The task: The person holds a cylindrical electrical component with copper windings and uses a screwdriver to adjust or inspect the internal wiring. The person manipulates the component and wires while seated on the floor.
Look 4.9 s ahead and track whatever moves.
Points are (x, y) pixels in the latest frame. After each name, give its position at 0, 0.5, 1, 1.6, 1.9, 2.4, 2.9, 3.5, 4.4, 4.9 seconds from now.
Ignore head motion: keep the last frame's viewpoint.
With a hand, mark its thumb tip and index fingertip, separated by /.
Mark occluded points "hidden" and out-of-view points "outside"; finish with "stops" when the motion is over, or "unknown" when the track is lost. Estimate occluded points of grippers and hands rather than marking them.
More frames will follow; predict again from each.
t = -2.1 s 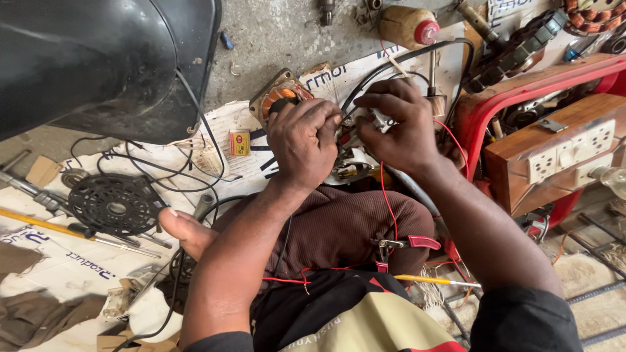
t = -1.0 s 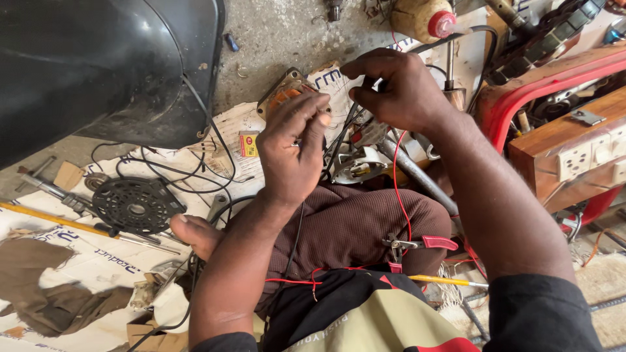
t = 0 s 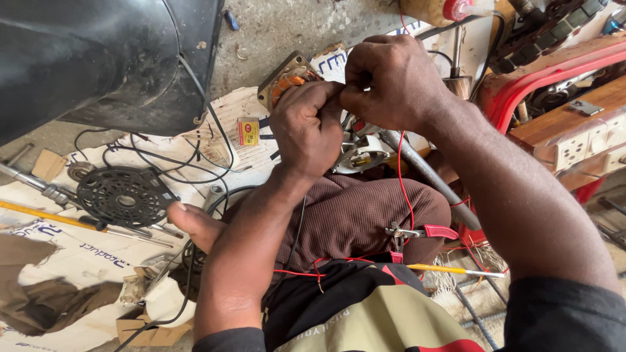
short thin wire piece: (343, 89) (347, 83) (343, 80) (344, 78) (345, 73) (312, 63) (305, 56) hidden hidden (311, 57)
left hand: (334, 95)/(341, 87) (341, 89)/(341, 89) (340, 88)/(338, 91) (341, 88)/(338, 86) (344, 92)/(343, 79) (313, 76)/(250, 28) (300, 64)/(252, 26) (299, 64)/(272, 57) (305, 63)/(279, 48) (307, 59)/(280, 51)
right hand: (351, 92)/(360, 82) (398, 81)/(393, 72) (375, 82)/(367, 73) (358, 81)/(356, 82) (367, 63)/(362, 59) (323, 65)/(310, 43) (313, 54)/(316, 44) (306, 56)/(325, 46) (310, 53)/(332, 42) (338, 47)/(335, 31)

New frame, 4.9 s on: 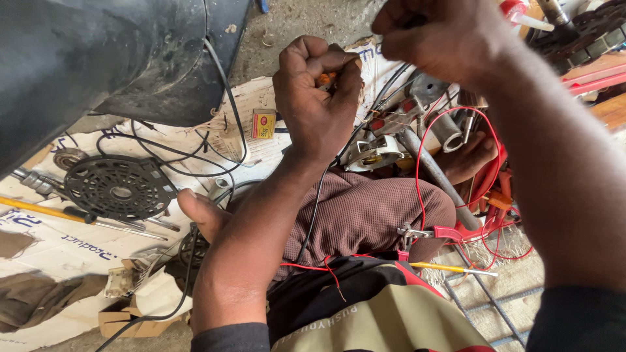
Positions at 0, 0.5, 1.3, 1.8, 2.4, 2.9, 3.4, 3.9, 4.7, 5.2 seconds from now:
left hand: (354, 60)/(328, 51) (352, 63)/(329, 46) (353, 58)/(319, 41) (354, 66)/(324, 51) (355, 64)/(326, 49) (355, 66)/(331, 50) stops
right hand: (389, 50)/(387, 31) (356, 60)/(372, 32) (476, 151)/(497, 134) (375, 64)/(382, 43) (381, 79)/(391, 40) (379, 71)/(375, 54) (387, 69)/(384, 60) (380, 72)/(376, 61) (396, 75)/(384, 56) (376, 62)/(384, 61)

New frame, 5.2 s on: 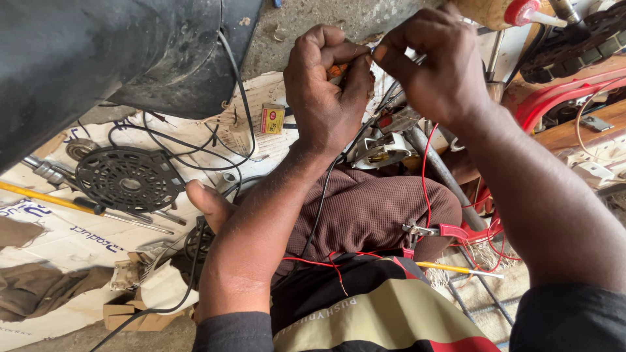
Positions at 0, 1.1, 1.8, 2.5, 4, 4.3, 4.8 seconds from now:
short thin wire piece: (373, 53) (374, 53) (375, 54) (357, 54) (343, 78) (349, 58) hidden
left hand: (362, 57)/(340, 36) (365, 59)/(343, 40) (367, 58)/(344, 38) (346, 60)/(322, 40) (341, 84)/(312, 44) (343, 63)/(323, 34) (325, 63)/(296, 36)
right hand: (383, 53)/(391, 52) (383, 38)/(386, 53) (382, 49)/(390, 45) (364, 41)/(367, 38) (455, 230)/(454, 224) (444, 227)/(444, 223) (451, 239)/(451, 232)

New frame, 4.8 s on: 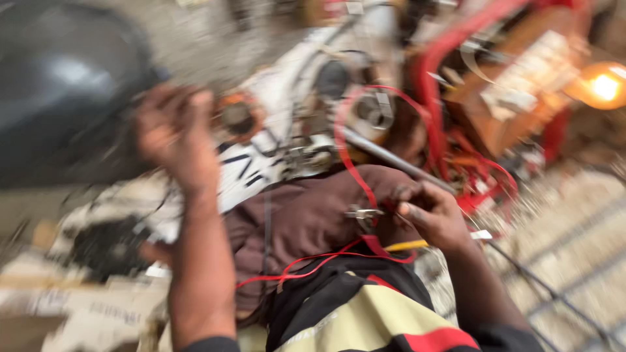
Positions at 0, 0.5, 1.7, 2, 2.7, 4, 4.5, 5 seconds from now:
motor stator with copper windings: (238, 117) (238, 117) (238, 117) (238, 117) (238, 117) (238, 117) (224, 84) (228, 84)
white plug with cord: (518, 101) (511, 93) (612, 9) (580, 35) (548, 48) hidden hidden hidden
left hand: (202, 98)/(173, 89) (177, 168)/(162, 165) (227, 190)/(218, 185) (225, 187)/(218, 182) (226, 188)/(220, 186) (245, 132)/(183, 112) (256, 101)/(185, 72) (253, 98)/(191, 71)
right hand: (406, 206)/(405, 199) (510, 84)/(515, 96) outside (586, 25)/(598, 30) (552, 43)/(580, 28) (359, 180)/(352, 168) (425, 207)/(425, 213) (402, 189)/(406, 206)

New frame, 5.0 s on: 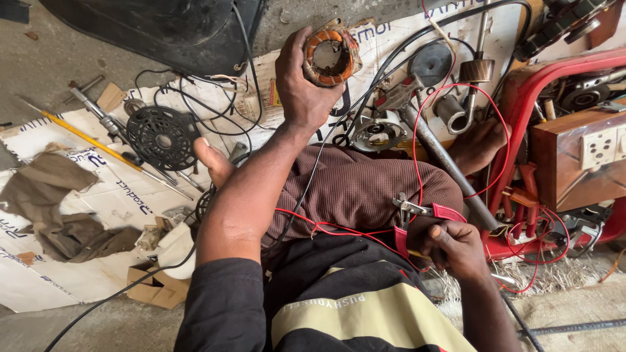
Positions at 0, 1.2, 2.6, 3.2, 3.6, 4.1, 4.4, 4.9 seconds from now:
motor stator with copper windings: (330, 56) outside outside outside outside outside outside outside
red-handled wire stripper: (417, 217) (425, 240) (419, 251) (424, 232) (415, 219) (417, 213) stops
left hand: (341, 79)/(305, 29) outside outside outside outside outside outside outside
right hand: (435, 227)/(431, 245) (443, 232)/(434, 241) (434, 239)/(427, 251) (440, 224)/(431, 230) (437, 212)/(428, 221) (439, 207)/(430, 215) stops

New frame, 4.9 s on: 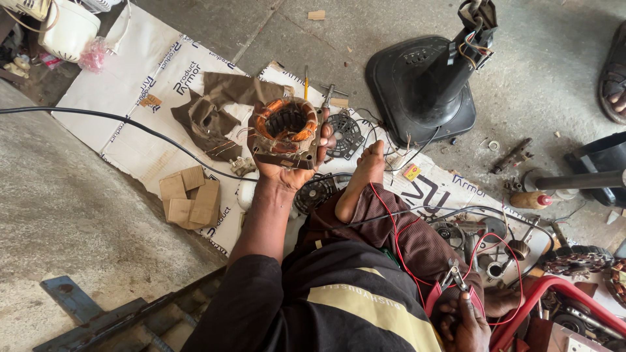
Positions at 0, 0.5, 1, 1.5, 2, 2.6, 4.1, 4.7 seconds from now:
motor stator with copper windings: (288, 132) (288, 134) (304, 137) (354, 161) (347, 155) (340, 156) (381, 148) (378, 143)
red-handled wire stripper: (454, 287) (454, 287) (453, 286) (452, 288) (452, 287) (453, 287) (476, 295) (456, 290)
left hand: (251, 105)/(322, 113) (256, 105)/(330, 116) (268, 111)/(335, 117) (338, 153)/(361, 120) (339, 163)/(355, 118) (325, 162)/(348, 115) (360, 134)/(381, 143) (352, 129)/(395, 144)
right hand: (468, 296)/(455, 304) (468, 296)/(453, 304) (468, 296)/(453, 304) (467, 297)/(454, 306) (467, 297)/(453, 304) (466, 295)/(453, 303) (425, 264)/(424, 260) (463, 292)/(462, 284)

